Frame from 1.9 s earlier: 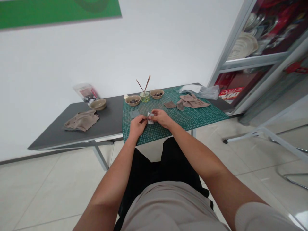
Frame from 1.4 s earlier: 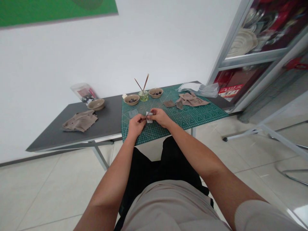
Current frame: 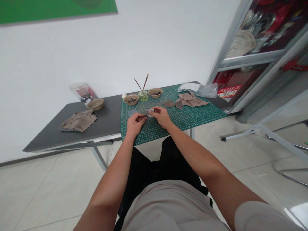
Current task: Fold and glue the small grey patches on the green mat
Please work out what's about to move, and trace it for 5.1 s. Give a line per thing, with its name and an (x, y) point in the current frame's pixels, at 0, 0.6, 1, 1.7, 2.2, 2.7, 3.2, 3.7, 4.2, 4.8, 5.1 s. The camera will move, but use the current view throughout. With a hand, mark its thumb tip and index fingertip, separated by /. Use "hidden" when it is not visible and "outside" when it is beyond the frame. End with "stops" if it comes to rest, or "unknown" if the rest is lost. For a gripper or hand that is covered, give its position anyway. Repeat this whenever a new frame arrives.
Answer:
small grey square patch: (150, 114) (151, 112) (148, 115) (146, 120) (148, 121) (147, 122) (148, 121) (145, 121) stops
left hand: (146, 118)/(145, 118) (142, 115)/(142, 112) (142, 118)/(144, 114) (143, 119)/(145, 114) (146, 119)/(146, 117) (145, 120)/(147, 118) (146, 121)/(148, 118) (143, 123)/(148, 121) stops
right hand: (149, 112)/(150, 111) (152, 110)/(155, 110) (152, 114)/(152, 113) (146, 119)/(146, 119) (149, 119)/(147, 117) (148, 122)/(149, 119) (149, 122)/(149, 119) (148, 121)/(149, 122) (150, 121)/(150, 122) (149, 121)/(150, 120) (147, 120)/(148, 120)

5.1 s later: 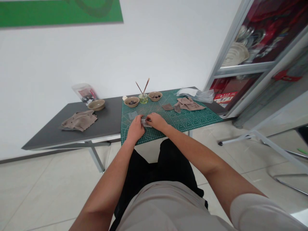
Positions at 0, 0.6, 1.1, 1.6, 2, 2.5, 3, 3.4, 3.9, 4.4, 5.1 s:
small grey square patch: (145, 121) (143, 121) (146, 123) (148, 123) (150, 112) (147, 109) stops
small grey square patch: (132, 116) (132, 116) (132, 116) (132, 116) (132, 116) (132, 116) (132, 115) (134, 116) (138, 118) (143, 116) (143, 114)
left hand: (141, 125)/(144, 116) (141, 124)/(143, 116) (143, 124)/(147, 119) (144, 122)/(145, 122) (137, 121)/(138, 116) (137, 121)/(136, 116) (130, 118)/(129, 115) (129, 118)/(128, 117) (136, 120)/(136, 118) (140, 118)/(139, 116) (142, 118)/(140, 117)
right hand: (147, 122)/(147, 122) (145, 122)/(145, 122) (146, 122)/(147, 117) (147, 125)/(146, 115) (151, 115)/(152, 115) (149, 108)/(148, 109) (131, 118)/(133, 113) (129, 114)/(133, 115) (137, 113)/(139, 118) (141, 115)/(143, 116) (143, 116)/(142, 118)

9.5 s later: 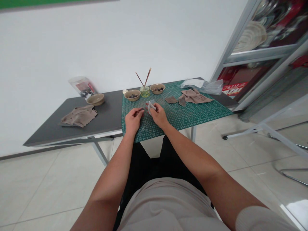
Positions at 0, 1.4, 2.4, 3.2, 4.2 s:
small grey square patch: (151, 107) (148, 111) (146, 110) (149, 115) (147, 117)
left hand: (143, 111)/(142, 109) (145, 115)/(143, 114) (136, 109)/(135, 107) (146, 117)/(147, 114) (143, 119)/(146, 117)
right hand: (148, 108)/(148, 108) (146, 112)/(148, 110) (147, 109)/(148, 104) (147, 115)/(147, 113) (147, 118)/(147, 118)

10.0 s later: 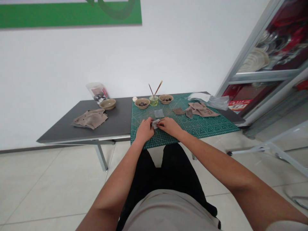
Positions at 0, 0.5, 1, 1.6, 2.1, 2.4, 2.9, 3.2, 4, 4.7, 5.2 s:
small grey square patch: (155, 124) (155, 124) (156, 124) (155, 124) (155, 123) (155, 124) (151, 114) (146, 110) (148, 119) stops
left hand: (151, 127)/(154, 122) (151, 126)/(154, 122) (149, 127)/(155, 121) (154, 124)/(154, 124) (148, 120)/(146, 120) (145, 119)/(143, 119) (142, 118)/(140, 118) (143, 118)/(141, 117) (146, 119)/(145, 117) (146, 120)/(146, 118) (146, 121)/(147, 119)
right hand: (156, 125)/(156, 126) (157, 124)/(156, 125) (157, 125)/(157, 125) (156, 124)/(153, 119) (154, 128)/(152, 118) (154, 128)/(155, 121) (150, 120)/(150, 112) (148, 113)/(146, 110) (161, 93)/(165, 92) (158, 83)/(158, 85) (158, 80)/(159, 85)

